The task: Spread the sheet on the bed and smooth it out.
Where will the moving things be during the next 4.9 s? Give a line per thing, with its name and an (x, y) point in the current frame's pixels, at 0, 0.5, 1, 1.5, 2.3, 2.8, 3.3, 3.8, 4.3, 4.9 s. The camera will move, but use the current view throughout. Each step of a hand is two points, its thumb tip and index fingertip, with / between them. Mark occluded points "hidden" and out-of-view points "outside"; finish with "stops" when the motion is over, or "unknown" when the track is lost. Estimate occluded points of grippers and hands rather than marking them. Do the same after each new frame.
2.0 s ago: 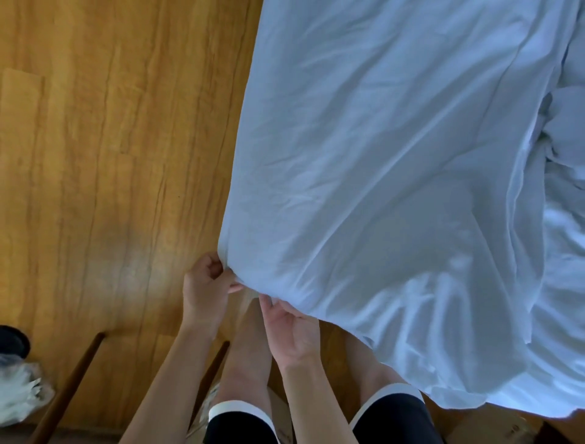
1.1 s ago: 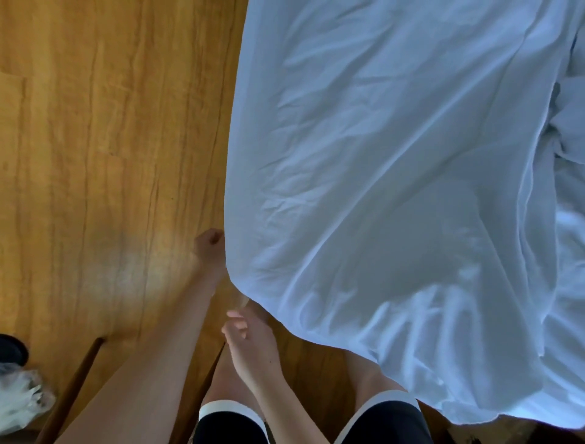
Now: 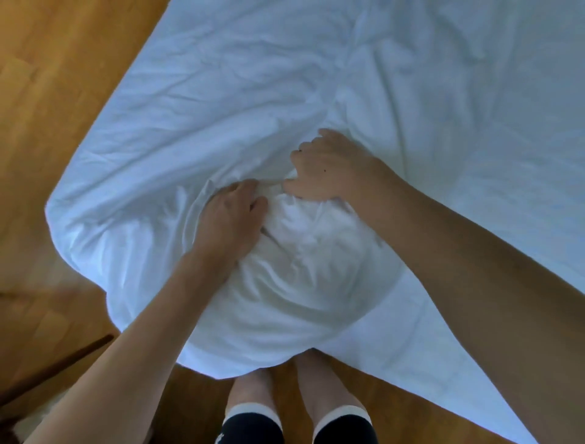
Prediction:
white bed sheet: (292, 137) (275, 154) (315, 179) (374, 220) (421, 289) (470, 305) (433, 296) (450, 298) (523, 331) (546, 341)
left hand: (255, 193)/(255, 181) (217, 202)/(195, 175) (203, 236)/(174, 227) (353, 277)/(338, 244) (313, 306)/(296, 285) (353, 311)/(319, 298) (449, 359)/(425, 326) (421, 345)/(392, 317) (412, 336)/(386, 316) (517, 377)/(506, 344)
right hand: (280, 178)/(299, 165) (260, 205)/(302, 209) (425, 290)/(444, 315) (407, 266)/(406, 241) (494, 335)/(516, 346) (561, 375)/(576, 383) (463, 332)/(447, 294) (495, 364)/(493, 332) outside (576, 374)/outside

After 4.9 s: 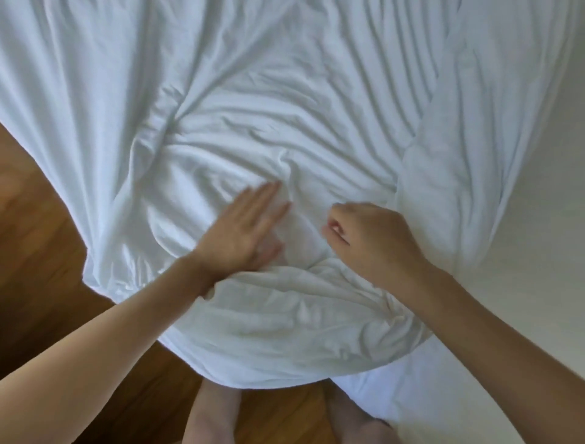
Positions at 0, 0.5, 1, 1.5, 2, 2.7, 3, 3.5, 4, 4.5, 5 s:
white bed sheet: (274, 142) (297, 199) (293, 210) (301, 225) (305, 226) (350, 231) (370, 250) (362, 261) (440, 313) (444, 336) (429, 332)
left hand: (281, 234)/(284, 199) (305, 306)/(301, 267) (290, 298)/(280, 295) (264, 321)/(272, 334) (280, 265)/(274, 275) (300, 267)/(295, 240) (303, 277)/(293, 253) (401, 355)/(405, 323) (386, 343)/(386, 316) (434, 431)/(430, 396) (426, 437)/(406, 399)
right hand: (326, 223)/(340, 231) (335, 305)/(356, 285) (362, 302)/(375, 280) (371, 313)/(387, 306) (335, 363)/(337, 313) (525, 430)/(523, 440) outside (446, 360)/(475, 352) outside outside outside

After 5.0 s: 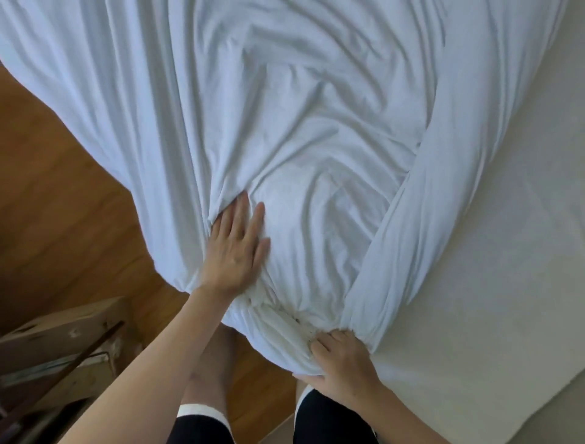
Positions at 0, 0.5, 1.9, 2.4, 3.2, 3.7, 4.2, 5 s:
white bed sheet: (288, 133) outside stops
left hand: (266, 235)/(257, 203) (148, 316)/(149, 267) unknown
right hand: (304, 368)/(320, 357) (210, 276)/(223, 273) unknown

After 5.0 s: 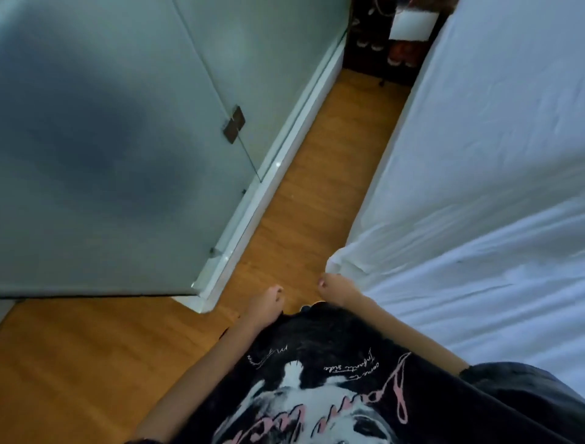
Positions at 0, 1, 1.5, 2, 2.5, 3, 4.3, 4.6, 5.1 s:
white bed sheet: (503, 275) (503, 275) (503, 275) (503, 275) (502, 317) (480, 284) (516, 286) (515, 276) (497, 256)
left hand: (282, 297)/(283, 295) (388, 150)/(388, 156) (464, 135)/(461, 144) (582, 183)/outside outside (563, 157)/(552, 161) (547, 171)/(541, 168) (553, 157)/(540, 150) (548, 128)/(543, 124)
right hand: (321, 284)/(323, 290) (397, 189)/(392, 196) (459, 177)/(450, 179) (568, 200)/(574, 209) outside/(570, 243) (530, 158)/(524, 178) (559, 185)/(544, 189) (558, 174)/(553, 174) (512, 197)/(502, 198)

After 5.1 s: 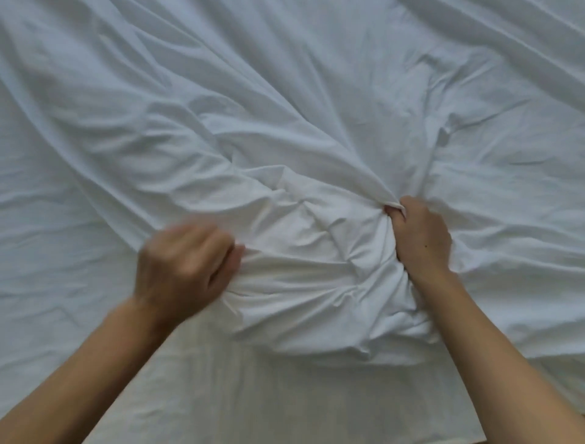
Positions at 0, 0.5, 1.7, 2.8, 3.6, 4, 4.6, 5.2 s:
white bed sheet: (329, 151) (292, 156) (259, 205) (164, 241) (144, 263) (157, 260) (154, 272) (183, 257)
left hand: (236, 232)/(219, 245) (241, 251)/(194, 247) (119, 281)/(83, 306) (34, 427)/(22, 417) outside outside outside (24, 416)/(24, 367)
right hand: (393, 202)/(395, 217) (331, 190)/(329, 164) (268, 324)/(280, 341) (19, 407)/(62, 406) (68, 426)/outside outside outside (114, 383)/(129, 381)

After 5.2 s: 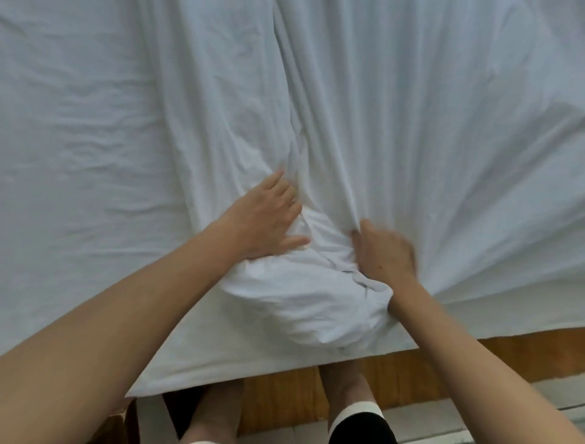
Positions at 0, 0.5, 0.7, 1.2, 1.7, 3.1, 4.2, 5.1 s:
white bed sheet: (370, 146) (337, 140) (327, 143) (297, 155) (276, 165) (225, 188) (195, 167) (130, 191)
left hand: (305, 235)/(279, 203) (138, 223)/(127, 253) (167, 223)/(148, 238) (233, 291)/(198, 290) (179, 314)/(159, 312) (145, 325)/(131, 314) outside outside
right hand: (361, 228)/(366, 230) (395, 233)/(403, 245) (384, 237)/(390, 238) (265, 249)/(291, 270) (259, 319)/(280, 335) (169, 363)/(204, 341) (40, 424)/(55, 417) (125, 300)/(120, 274)

